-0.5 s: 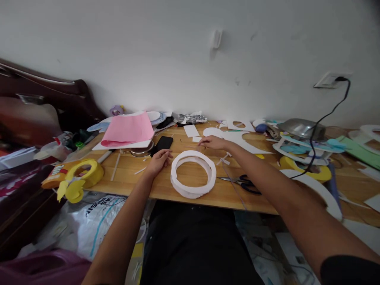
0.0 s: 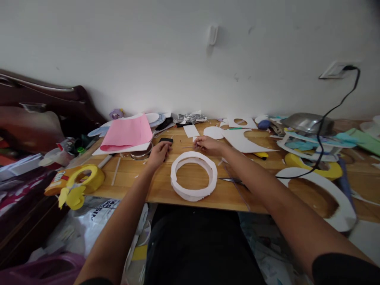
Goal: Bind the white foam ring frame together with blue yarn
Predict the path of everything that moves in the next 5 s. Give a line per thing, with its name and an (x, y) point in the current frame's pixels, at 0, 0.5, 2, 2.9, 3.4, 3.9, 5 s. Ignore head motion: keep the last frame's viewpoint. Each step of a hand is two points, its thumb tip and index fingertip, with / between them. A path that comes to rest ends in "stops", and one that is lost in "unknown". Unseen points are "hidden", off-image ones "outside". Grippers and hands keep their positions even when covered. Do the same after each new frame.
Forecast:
left hand: (170, 143)/(173, 144) (198, 146)/(198, 140) (195, 140)/(195, 137) (188, 149)/(191, 145) (185, 147)/(187, 141) (186, 150)/(190, 145) (187, 152)/(190, 148)
right hand: (193, 144)/(191, 143) (198, 135)/(196, 135) (192, 145)/(191, 143) (193, 150)/(192, 148) stops

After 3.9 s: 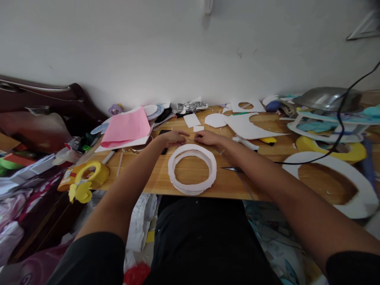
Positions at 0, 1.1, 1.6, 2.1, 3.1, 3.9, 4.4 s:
strand of blue yarn: (229, 165) (230, 166) (235, 170) (233, 172) (230, 168) (232, 176) (232, 176)
right hand: (194, 142)/(193, 139) (194, 142)/(193, 139) (186, 152)/(185, 155) (181, 153)/(181, 157) (188, 182)/(186, 184) (186, 181)/(184, 187) (186, 183)/(184, 187)

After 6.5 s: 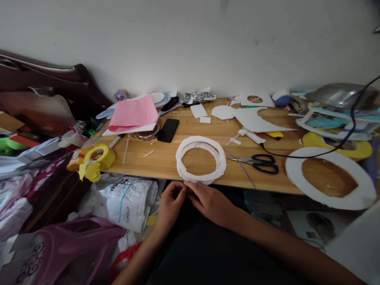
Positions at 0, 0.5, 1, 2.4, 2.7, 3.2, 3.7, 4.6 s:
strand of blue yarn: (226, 152) (221, 154) (215, 150) (212, 148) (212, 148) (210, 152) stops
left hand: (188, 188)/(187, 189) (165, 141)/(169, 143) (196, 137)/(195, 139) (196, 141)/(201, 144) (199, 141)/(200, 143) (193, 137)/(195, 140) (193, 140)/(194, 142) (182, 138)/(182, 139)
right hand: (191, 196)/(182, 186) (194, 201)/(189, 198) (192, 205)/(189, 204) (192, 206)/(189, 205) (193, 206)/(190, 205) (206, 204)/(199, 202) (218, 201)/(207, 195) (220, 189)/(218, 188)

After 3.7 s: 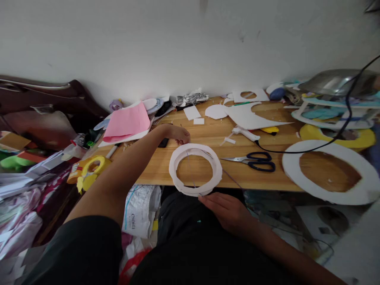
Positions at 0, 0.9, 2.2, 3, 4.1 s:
strand of blue yarn: (203, 157) (202, 155) (189, 179) (189, 178) (198, 155)
left hand: (186, 144)/(188, 146) (174, 143)/(176, 144) (192, 202)/(194, 210) (192, 202)/(197, 206) (185, 205)/(192, 210)
right hand: (212, 207)/(199, 201) (214, 193)/(213, 192) (194, 170)/(190, 173) (186, 170)/(187, 172) (188, 143)/(189, 147)

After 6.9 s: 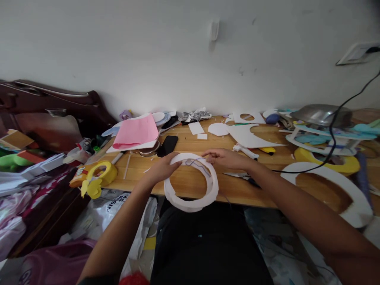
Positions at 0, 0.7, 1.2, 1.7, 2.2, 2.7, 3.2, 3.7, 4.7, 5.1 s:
white foam double-ring frame: (191, 182) (192, 182) (194, 183) (192, 185) (169, 194) (170, 167) (178, 143) (188, 142) stops
strand of blue yarn: (205, 162) (210, 173) (211, 173) (211, 175) (256, 150) (246, 166) (221, 170) (222, 173) stops
left hand: (182, 161)/(181, 155) (180, 162)/(179, 156) (180, 163)/(180, 158) (178, 165)/(179, 159) (159, 173)/(160, 163) (154, 158)/(152, 149) (168, 138)/(171, 135) (166, 141)/(172, 140) (174, 144)/(177, 144) (172, 143)/(176, 145)
right hand: (207, 159)/(202, 158) (216, 147)/(214, 149) (199, 168)/(199, 162) (209, 158)/(207, 158) (256, 123)/(252, 123) (236, 142)/(232, 144) (215, 147)/(210, 141) (207, 146)/(204, 145) stops

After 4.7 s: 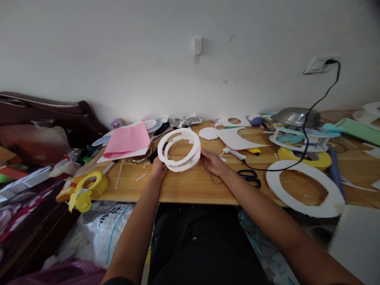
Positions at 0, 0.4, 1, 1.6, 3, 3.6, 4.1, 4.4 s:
white foam double-ring frame: (179, 150) (179, 150) (183, 149) (182, 148) (176, 139) (179, 139) (180, 143) (183, 143)
right hand: (199, 151)/(195, 151) (200, 151)/(195, 151) (202, 150)/(197, 149) (203, 147)/(198, 148) (213, 145)/(211, 142) (203, 156)/(201, 151) (204, 157)/(200, 145) (203, 158)/(198, 148)

